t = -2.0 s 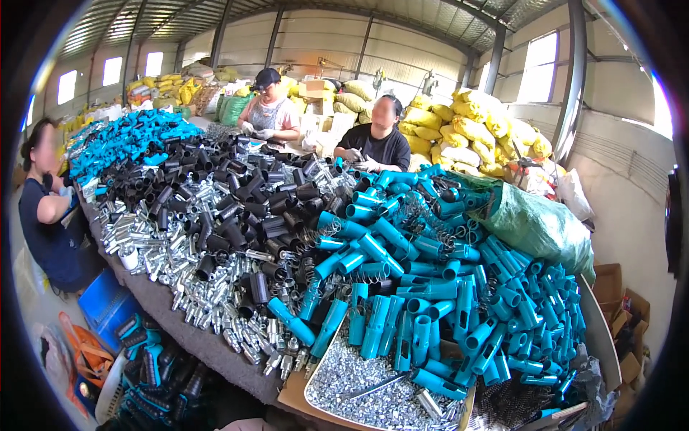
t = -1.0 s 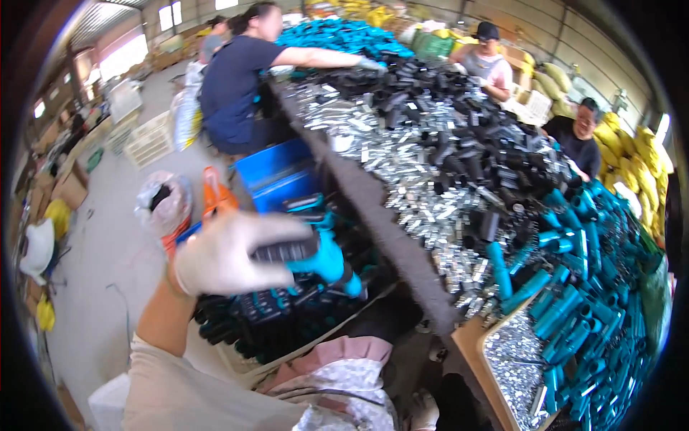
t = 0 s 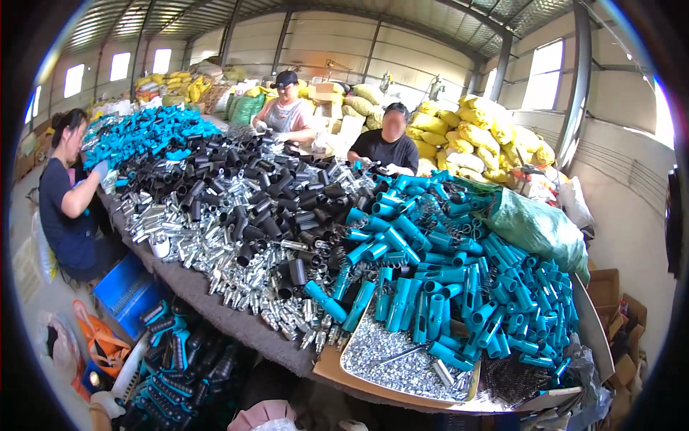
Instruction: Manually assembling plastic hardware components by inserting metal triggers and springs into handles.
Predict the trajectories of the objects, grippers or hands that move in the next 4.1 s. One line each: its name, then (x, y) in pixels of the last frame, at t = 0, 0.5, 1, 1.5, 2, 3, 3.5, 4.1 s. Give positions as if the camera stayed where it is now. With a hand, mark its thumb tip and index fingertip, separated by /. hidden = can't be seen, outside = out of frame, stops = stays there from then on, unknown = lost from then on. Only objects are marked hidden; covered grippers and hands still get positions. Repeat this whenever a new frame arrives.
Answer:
left hand: (120, 413)/(112, 405) (107, 392)/(104, 388) (113, 392)/(110, 391) (111, 398)/(111, 400) (109, 399)/(112, 405) (105, 398)/(110, 404) (109, 405)/(115, 410) (104, 404)/(110, 408)
right hand: (335, 421)/(333, 421) (337, 382)/(334, 370) (359, 361)/(359, 353) (343, 364)/(348, 351) (344, 364)/(349, 350) (344, 364)/(350, 347) (341, 364)/(346, 345) (340, 363)/(344, 345)

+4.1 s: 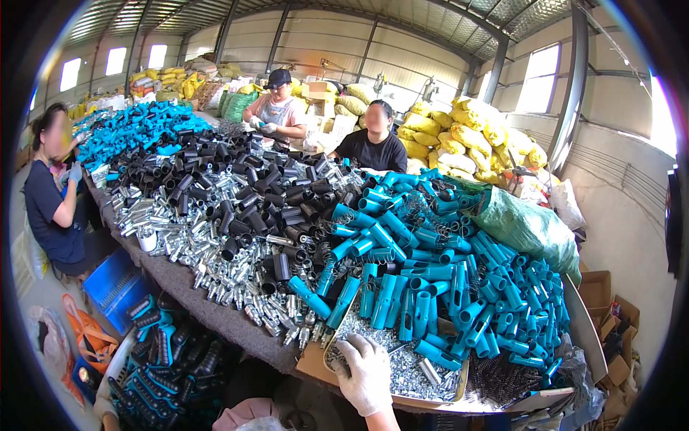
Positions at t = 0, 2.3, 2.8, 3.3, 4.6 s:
left hand: (98, 394)/(104, 398) (101, 391)/(106, 394) (99, 397)/(100, 405) (103, 393)/(106, 399) (261, 209)/(258, 207)
right hand: (334, 360)/(340, 342) (340, 361)/(345, 344) (341, 363)/(345, 345) (357, 356)/(364, 336) (372, 361)/(381, 354)

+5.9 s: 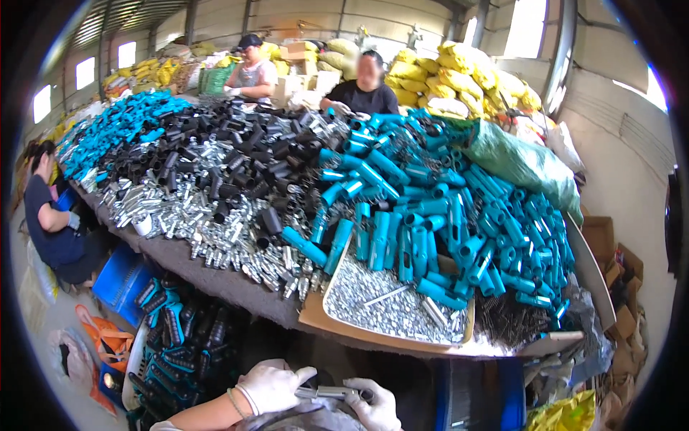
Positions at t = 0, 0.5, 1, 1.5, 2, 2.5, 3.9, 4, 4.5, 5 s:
silver metal cylinder mechanism: (321, 392) (318, 403) (325, 392) (300, 385) (314, 375) (335, 416) (315, 389) (329, 390) (297, 376) (298, 385)
coil spring: (364, 395) (349, 403) (350, 402) (352, 401) (354, 400) hidden (338, 380) (354, 382) (322, 355) (327, 372)
thin metal rod: hidden hidden hidden hidden hidden hidden (471, 382) (417, 395) (327, 399) (335, 397)
left hand: (307, 398)/(309, 375) (309, 407)/(305, 394) (330, 393)/(326, 367) (302, 377)/(296, 353) (311, 367)/(301, 343) (338, 430)/(338, 418) (317, 400)/(314, 386) (330, 404)/(324, 387) (298, 394)/(289, 373) (296, 399)/(290, 381)
right hand: (347, 393)/(348, 382) (338, 404)/(338, 393) (351, 400)/(329, 392) (322, 403)/(322, 391) (335, 407)/(339, 384) (339, 404)/(326, 399) (470, 376)/(474, 373) (430, 389)/(435, 383) (324, 407)/(318, 393) (345, 401)/(344, 395)

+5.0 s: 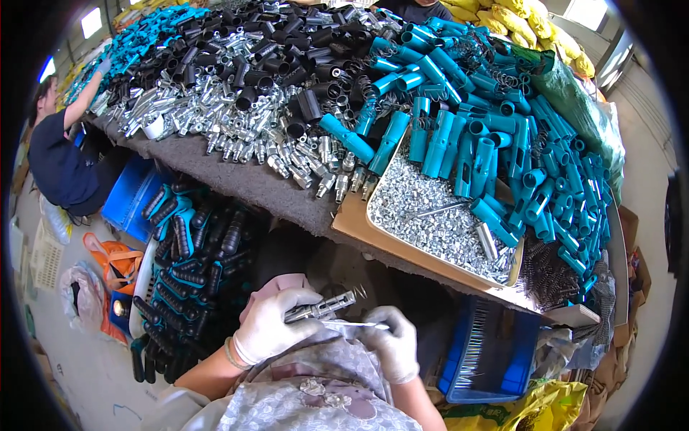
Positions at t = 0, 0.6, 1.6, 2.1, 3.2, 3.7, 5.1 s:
silver metal cylinder mechanism: (322, 307) (335, 333) (346, 329) (349, 325) (339, 321) (344, 338) hidden
coil spring: (358, 293) (373, 331) (381, 325) (383, 322) (373, 317) hidden hidden
thin metal rod: (361, 324) (391, 331) hidden hidden hidden hidden hidden
teal slotted plastic tube: hidden hidden hidden hidden (520, 214) (409, 341) (356, 360)
left hand: (317, 325)/(313, 302) (329, 346)/(330, 326) (338, 340)/(345, 322) (341, 337)/(347, 318) (336, 337)/(338, 321) (334, 348)/(347, 325) (361, 383)/(377, 351)
right hand: (371, 331)/(370, 323) (385, 339)/(386, 329) (383, 342)/(381, 325) (370, 349)/(372, 327) (519, 240)/(525, 227) (415, 351)/(414, 328) (367, 360)/(361, 331)

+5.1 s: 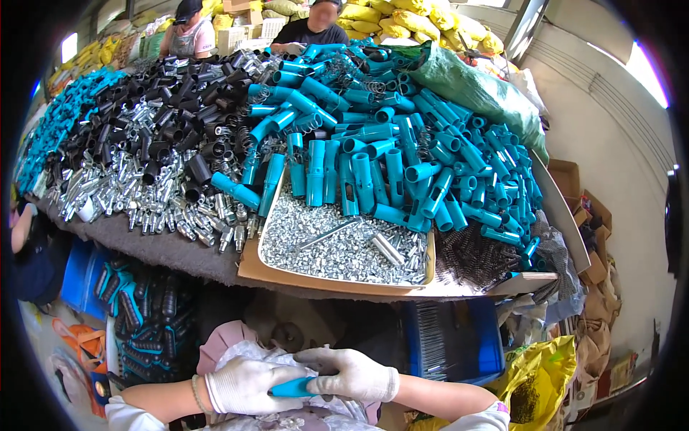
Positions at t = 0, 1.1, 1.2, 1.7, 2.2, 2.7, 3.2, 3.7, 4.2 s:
teal slotted plastic tube: (296, 388) (303, 365) (306, 361) (294, 364) (292, 366) (342, 340) (366, 356) (356, 362) (300, 347)
small silver metal pin: hidden (416, 249) (414, 254) (305, 356) hidden hidden hidden hidden hidden
left hand: (304, 407)/(311, 376) (296, 378)/(295, 358) (297, 378)/(296, 358) (298, 375)/(291, 356) (288, 376)/(289, 357) (331, 353)/(322, 330) (353, 353)/(350, 341) (346, 355)/(344, 347) (300, 364)/(298, 338)
right hand: (306, 386)/(296, 361) (418, 244)/(423, 245) (402, 258)/(405, 258) (312, 363)/(312, 354) (299, 371)/(307, 350) (309, 264)/(336, 214) (293, 255)/(305, 214) (319, 249)/(307, 237) (357, 240)/(365, 235)

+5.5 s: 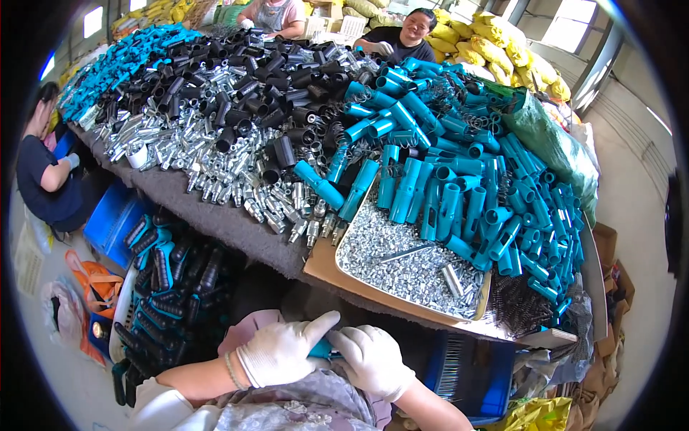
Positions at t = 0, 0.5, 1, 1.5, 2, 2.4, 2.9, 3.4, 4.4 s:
silver metal cylinder mechanism: hidden hidden (324, 312) (300, 299) (204, 308) (204, 318) hidden hidden hidden
teal slotted plastic tube: (323, 349) (346, 341) (329, 311) (304, 295) (206, 256) (210, 266) (307, 336) (334, 368) (342, 356)
black plastic sleeve: (225, 140) (225, 140) (225, 140) (225, 140) (225, 140) (243, 139) (341, 308) (361, 348) (346, 356)
small silver metal pin: hidden (421, 270) (350, 324) (317, 302) hidden hidden hidden hidden hidden
left hand: (325, 358)/(337, 315) (326, 357)/(336, 330) (317, 335)/(317, 312) (290, 318)/(293, 295) (195, 268)/(216, 257) (198, 277)/(216, 264) (292, 351)/(301, 332) (334, 356)/(345, 352) (336, 374)/(342, 346)
right hand: (336, 360)/(332, 332) (418, 269)/(423, 268) (354, 321)/(355, 325) (298, 306)/(306, 302) (228, 187)/(235, 174) (253, 147)/(259, 134) (361, 312)/(353, 288) (373, 349)/(374, 322) (480, 312)/(488, 312)

